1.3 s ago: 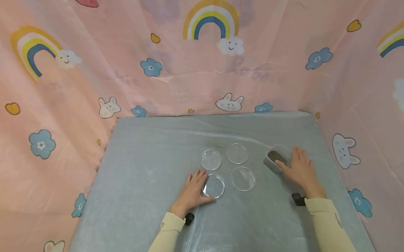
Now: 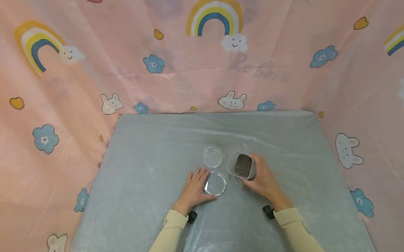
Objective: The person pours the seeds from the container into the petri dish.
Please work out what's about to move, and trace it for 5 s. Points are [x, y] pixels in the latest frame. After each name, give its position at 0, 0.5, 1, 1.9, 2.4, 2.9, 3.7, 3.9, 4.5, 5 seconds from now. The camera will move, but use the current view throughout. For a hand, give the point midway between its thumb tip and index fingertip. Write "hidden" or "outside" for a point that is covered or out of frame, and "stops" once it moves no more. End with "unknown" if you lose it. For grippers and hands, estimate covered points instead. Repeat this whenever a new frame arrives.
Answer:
clear plastic seed container: [242, 166] [230, 173] [224, 175] [221, 175] [221, 175] [225, 174] [276, 157] stops
right hand: [253, 166] [235, 171] [230, 172] [227, 174] [227, 173] [233, 170] [283, 158] [287, 162] [253, 173] [249, 176]

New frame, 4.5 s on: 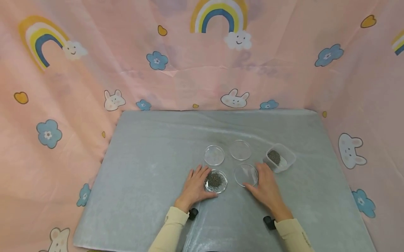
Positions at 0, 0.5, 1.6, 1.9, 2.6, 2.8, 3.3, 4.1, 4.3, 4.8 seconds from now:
clear petri dish lid: [246, 175] [246, 175] [231, 178] [222, 176] [215, 180] stops
right hand: [254, 172] [251, 175] [235, 176] [227, 175] [217, 179] [217, 180] [217, 182] [218, 178] [222, 177] [223, 177]

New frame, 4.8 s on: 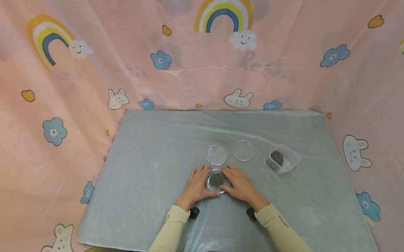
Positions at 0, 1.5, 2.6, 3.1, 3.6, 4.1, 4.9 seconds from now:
clear plastic seed container: [283, 159] [283, 159] [257, 151] [235, 144] [229, 146] [226, 146] [224, 145]
left hand: [221, 180] [217, 157] [219, 156] unknown
right hand: [226, 177] [289, 158] [266, 153] [247, 144] [240, 143] [236, 142] [233, 143]

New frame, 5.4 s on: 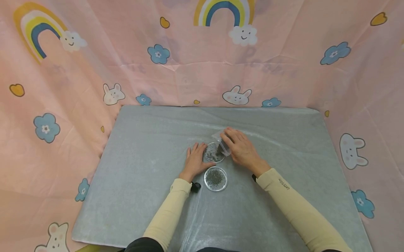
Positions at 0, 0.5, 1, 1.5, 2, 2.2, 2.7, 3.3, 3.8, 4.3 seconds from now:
clear plastic seed container: [222, 143] [224, 143] [249, 140] [282, 154] stops
right hand: [232, 140] [235, 139] [258, 142] [288, 156] [291, 152] [267, 146] [246, 146] [247, 146] [247, 148] [242, 146]

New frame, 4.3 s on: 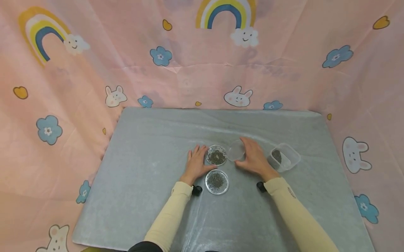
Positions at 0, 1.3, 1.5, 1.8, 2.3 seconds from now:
clear petri dish lid: [235, 150] [216, 152] stops
right hand: [243, 149] [221, 149] stops

